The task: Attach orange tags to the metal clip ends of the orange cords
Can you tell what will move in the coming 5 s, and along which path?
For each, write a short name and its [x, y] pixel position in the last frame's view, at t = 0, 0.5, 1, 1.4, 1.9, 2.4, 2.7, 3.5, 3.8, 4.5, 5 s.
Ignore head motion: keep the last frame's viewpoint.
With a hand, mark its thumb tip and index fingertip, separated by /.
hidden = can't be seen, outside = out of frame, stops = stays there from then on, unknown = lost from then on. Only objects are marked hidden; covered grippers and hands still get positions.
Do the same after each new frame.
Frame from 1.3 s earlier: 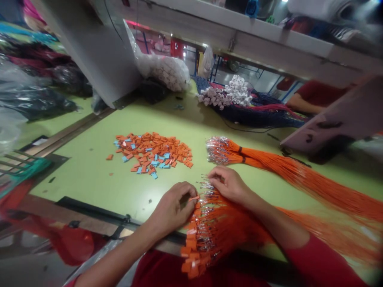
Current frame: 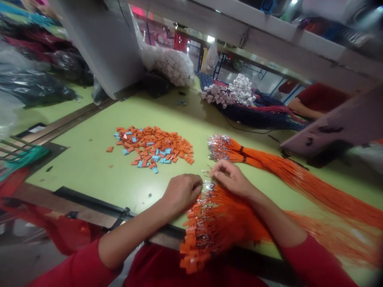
small orange tag: hidden hidden hidden hidden hidden hidden hidden hidden [192, 167] [198, 177] [204, 187]
right hand: [213, 173]/[215, 175] [217, 173]/[219, 174] [211, 179]/[210, 183] [210, 179]/[211, 180] [215, 177]/[217, 179] [207, 193]/[209, 196] [209, 188]/[209, 190] [209, 185]/[210, 189] [209, 184]/[210, 188] [211, 183]/[214, 186] [210, 188]/[213, 191]

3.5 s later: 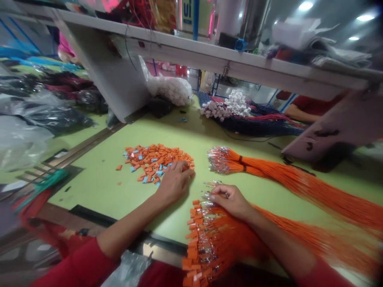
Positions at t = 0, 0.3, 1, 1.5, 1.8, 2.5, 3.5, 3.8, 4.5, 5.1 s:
small orange tag: hidden [193, 180] [199, 190] [204, 199] [205, 201] hidden hidden hidden hidden hidden
small orange tag: hidden hidden hidden hidden [177, 191] hidden [201, 202] [202, 202] hidden hidden
left hand: [186, 177]/[193, 175] [190, 182]/[191, 181] [200, 186]/[200, 189] [203, 199]/[204, 201] [204, 203]/[208, 204] [177, 192]/[177, 192] [200, 204]/[203, 202] [202, 203]/[205, 201] [186, 174]/[189, 178] [195, 182]/[197, 179]
right hand: [209, 197]/[211, 201] [209, 196]/[211, 200] [211, 194]/[215, 198] [211, 200]/[214, 203] [211, 205]/[211, 206] [207, 197]/[208, 200] [210, 204]/[209, 205] [208, 206]/[208, 205] [207, 196]/[209, 196] [213, 190]/[212, 199]

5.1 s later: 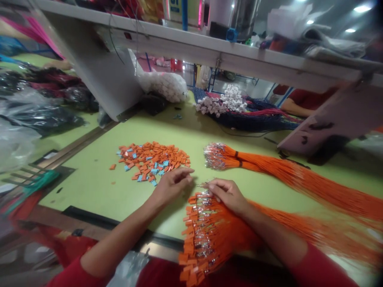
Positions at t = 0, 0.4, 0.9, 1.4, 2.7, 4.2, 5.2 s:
left hand: [190, 178]/[193, 176] [201, 190]/[200, 186] [201, 192]/[199, 194] [202, 196]/[199, 198] [195, 205]/[198, 209] [200, 182]/[201, 185] [177, 177]/[184, 176]
right hand: [209, 186]/[208, 195] [208, 194]/[210, 204] [209, 197]/[211, 207] [207, 197]/[208, 207] [210, 185]/[209, 185] [210, 181]/[210, 181] [207, 187]/[211, 189]

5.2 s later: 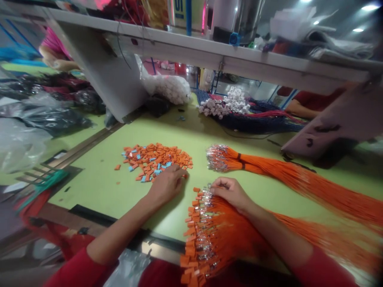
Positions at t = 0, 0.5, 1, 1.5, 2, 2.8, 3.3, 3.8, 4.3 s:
small orange tag: [185, 175] [200, 190] [204, 196] [201, 194] hidden hidden hidden hidden hidden
small orange tag: hidden [178, 178] [178, 178] [178, 178] [186, 184] [202, 196] stops
left hand: [180, 179]/[187, 177] [198, 190]/[199, 191] [202, 196]/[204, 197] [195, 192]/[201, 190] [181, 180]/[184, 183] [203, 201]/[201, 199] stops
right hand: [209, 189]/[213, 191] [208, 194]/[211, 194] [210, 199]/[210, 200] [205, 197]/[209, 198] [206, 192]/[208, 193] [207, 194]/[211, 195] [208, 194]/[212, 195] [208, 198]/[212, 197] [208, 198]/[211, 197]

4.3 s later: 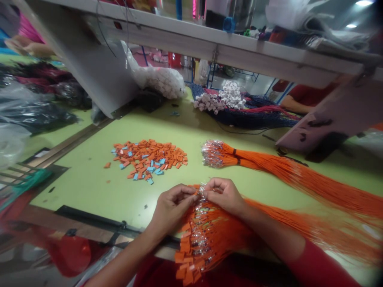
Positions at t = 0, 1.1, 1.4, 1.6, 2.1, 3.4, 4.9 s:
left hand: [197, 197]/[195, 196] [178, 167]/[178, 168] [178, 169]/[180, 172] [181, 172]/[183, 174] [191, 189]/[191, 189] [196, 193]/[196, 193] [190, 206]/[199, 200]
right hand: [203, 194]/[206, 193] [200, 187]/[202, 189] [199, 190]/[200, 189] [198, 191]/[199, 192] [203, 189]/[204, 191] [203, 192]/[203, 196] [228, 218]/[223, 198]

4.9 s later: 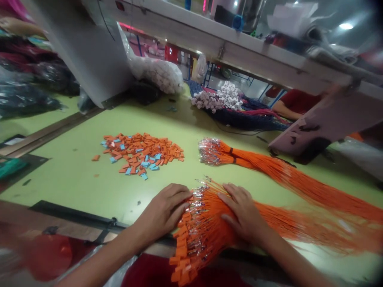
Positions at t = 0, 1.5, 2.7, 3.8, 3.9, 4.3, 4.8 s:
orange cord bundle with metal clips and orange tags: [230, 222] [235, 256] [256, 217] [251, 215] stops
left hand: [187, 203]/[196, 197] [165, 219]/[171, 204] [210, 235]/[211, 221] [236, 197]/[251, 201] [237, 199]/[250, 198] [236, 203]/[245, 198] [237, 204]/[252, 223]
right hand: [223, 214]/[218, 195] [232, 267]/[235, 230] [253, 220]/[255, 224] [249, 200]/[240, 223] [249, 200]/[238, 218] [249, 202]/[234, 202] [250, 203]/[238, 219]

